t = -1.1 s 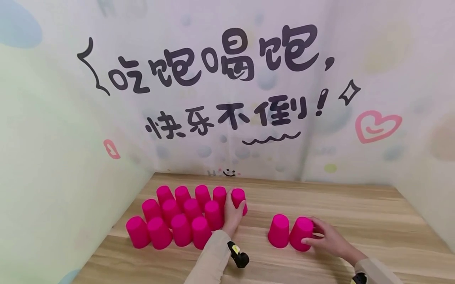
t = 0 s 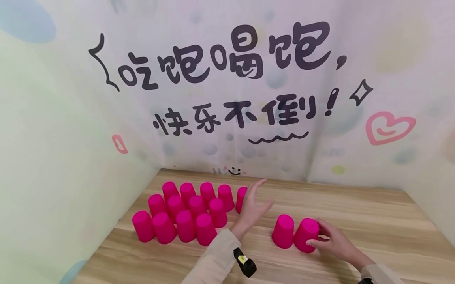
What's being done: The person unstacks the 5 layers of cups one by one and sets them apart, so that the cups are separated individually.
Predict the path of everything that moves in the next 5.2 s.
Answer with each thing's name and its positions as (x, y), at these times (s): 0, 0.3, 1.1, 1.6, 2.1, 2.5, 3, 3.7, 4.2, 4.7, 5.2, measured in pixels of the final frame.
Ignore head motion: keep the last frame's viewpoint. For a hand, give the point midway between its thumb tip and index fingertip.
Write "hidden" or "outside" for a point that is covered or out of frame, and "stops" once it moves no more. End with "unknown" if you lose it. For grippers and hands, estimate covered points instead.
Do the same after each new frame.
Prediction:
pink plastic cup: (283, 231) (283, 231) (282, 232) (253, 217) (238, 219) (238, 220) (238, 219) (239, 219) (238, 219) (238, 219) (238, 214)
pink plastic cup: (306, 235) (306, 235) (306, 235) (306, 235) (306, 235) (306, 235) (306, 235) (306, 235) (290, 227) (256, 231) (234, 235)
left hand: (269, 189) (281, 206) (282, 221) (253, 207) (239, 209) stops
right hand: (306, 232) (306, 232) (306, 232) (305, 232) (306, 232) (307, 232) (307, 232) (306, 232) (290, 224) (255, 227) (232, 231)

